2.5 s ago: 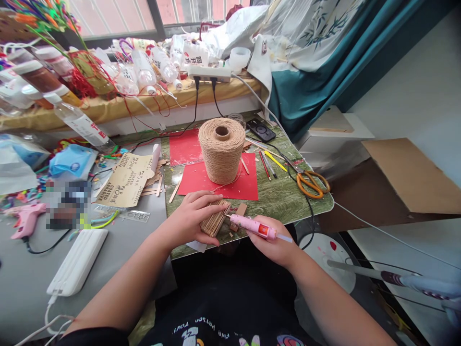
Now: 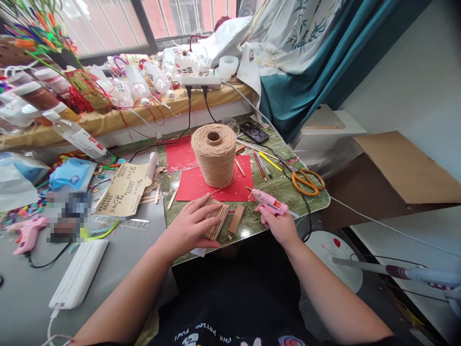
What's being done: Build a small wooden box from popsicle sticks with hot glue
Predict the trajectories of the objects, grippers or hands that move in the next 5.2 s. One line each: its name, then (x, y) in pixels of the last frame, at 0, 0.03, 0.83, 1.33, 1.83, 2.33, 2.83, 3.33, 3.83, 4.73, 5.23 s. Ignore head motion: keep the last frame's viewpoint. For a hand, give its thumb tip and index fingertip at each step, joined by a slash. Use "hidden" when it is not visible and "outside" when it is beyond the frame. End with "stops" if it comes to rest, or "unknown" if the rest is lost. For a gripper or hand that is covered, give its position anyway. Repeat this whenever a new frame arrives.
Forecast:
pink hot glue gun: (270, 203) (270, 203) (271, 203) (274, 200) (277, 197) (280, 194) stops
left hand: (218, 247)/(220, 221) (218, 247)/(220, 221) (210, 221)/(211, 221) (205, 220)/(205, 222) (196, 219)/(196, 226) (214, 234)/(216, 225) (213, 235)/(220, 230) (214, 236)/(219, 228) (215, 236)/(221, 229) (215, 235)/(222, 227) (216, 234)/(224, 225)

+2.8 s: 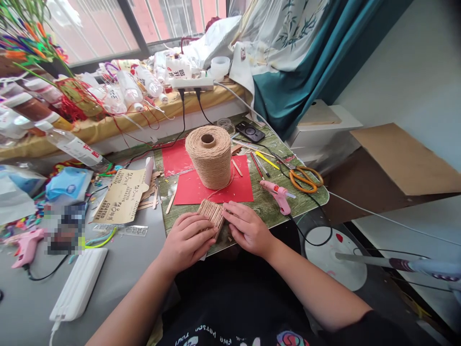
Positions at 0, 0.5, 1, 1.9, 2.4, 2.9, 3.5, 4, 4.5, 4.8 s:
left hand: (211, 238)/(218, 233) (213, 239)/(217, 231) (214, 240)/(219, 233) (214, 238)/(220, 230) (214, 237)/(222, 228) (217, 238)/(225, 226) (211, 241)/(219, 234) (212, 240)/(215, 231) (210, 237)/(201, 208) (206, 237)/(189, 209)
right hand: (233, 226)/(221, 212) (233, 226)/(222, 213) (234, 225)/(222, 213) (234, 228)/(223, 215) (234, 228)/(223, 214) (233, 228)/(224, 214) (233, 233)/(221, 222) (232, 230)/(231, 208) (222, 240)/(222, 208) (223, 240)/(218, 220)

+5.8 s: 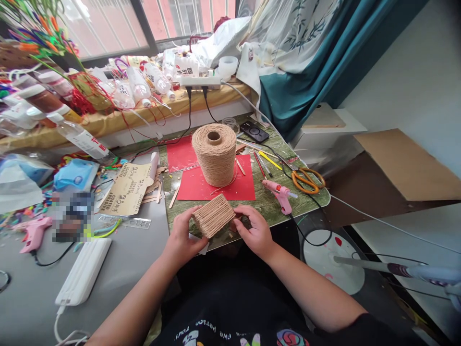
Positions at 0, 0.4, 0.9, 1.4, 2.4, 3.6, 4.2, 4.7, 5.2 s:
left hand: (204, 232)/(197, 209) (202, 232)/(196, 206) (201, 231)/(196, 204) (203, 229)/(196, 204) (211, 236)/(203, 209) (209, 236)/(200, 208) (210, 235)/(202, 209) stops
right hand: (236, 221)/(234, 212) (234, 221)/(234, 218) (233, 223)/(231, 223) (234, 218)/(233, 214) (231, 231)/(229, 219) (234, 231)/(232, 224) (237, 224)/(235, 224) (231, 229)/(228, 229) (231, 229)/(230, 229)

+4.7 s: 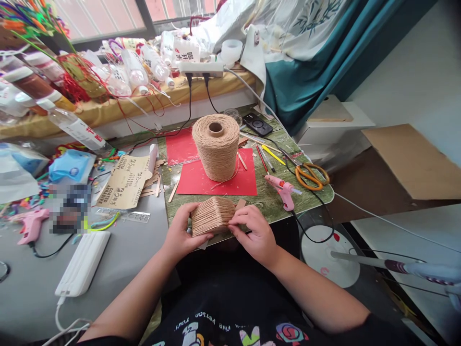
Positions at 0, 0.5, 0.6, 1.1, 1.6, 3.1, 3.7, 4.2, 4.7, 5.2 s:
pink hot glue gun: (283, 188) (283, 188) (283, 188) (283, 188) (283, 188) (281, 187) (259, 225) stops
left hand: (211, 232)/(201, 206) (212, 234)/(202, 206) (212, 234)/(202, 206) (213, 235)/(209, 206) (227, 229)/(234, 228) (223, 214)/(227, 217) stops
right hand: (232, 225)/(229, 225) (232, 225)/(231, 226) (232, 226)/(230, 226) (230, 224)/(228, 227) (229, 223)/(228, 225) (274, 192)/(272, 185) (254, 235)/(239, 226) (254, 235)/(262, 239) (250, 232)/(260, 235) (250, 232)/(260, 235)

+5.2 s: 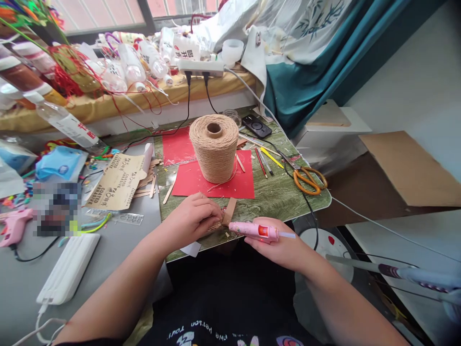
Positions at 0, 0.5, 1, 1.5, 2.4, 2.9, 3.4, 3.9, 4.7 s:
pink hot glue gun: (257, 231) (256, 230) (256, 232) (256, 230) (254, 230) (276, 209) (275, 197) (280, 199) (280, 199)
small twine-wrapped box: (212, 224) (215, 224) (215, 224) (215, 224) (215, 226) (214, 226) (216, 225) (220, 222) (221, 218)
left hand: (219, 219)/(222, 222) (219, 219)/(225, 219) (219, 219)/(224, 220) (220, 219)/(225, 220) (220, 218)/(225, 219) (219, 219)/(223, 222) (220, 217)/(225, 220) (222, 220)/(229, 221) (223, 220)/(232, 224)
right hand: (247, 238)/(257, 241) (247, 238)/(257, 242) (246, 239)/(255, 243) (247, 239)/(251, 242) (246, 239)/(238, 233) (268, 214)/(268, 215) (267, 205)/(274, 194) (224, 236)/(226, 217) (226, 229)/(227, 229)

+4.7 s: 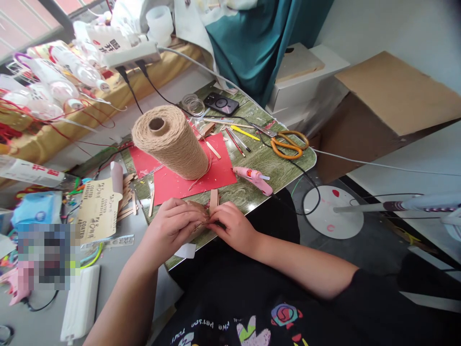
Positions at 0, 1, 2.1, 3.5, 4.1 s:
left hand: (197, 220)/(207, 221) (190, 227)/(192, 229) (198, 225)/(199, 208) (197, 225)/(203, 208) (197, 226)/(203, 209)
right hand: (208, 226)/(210, 225) (207, 225)/(208, 227) (208, 225)/(206, 226) (216, 242)/(203, 223) (214, 243)/(201, 224)

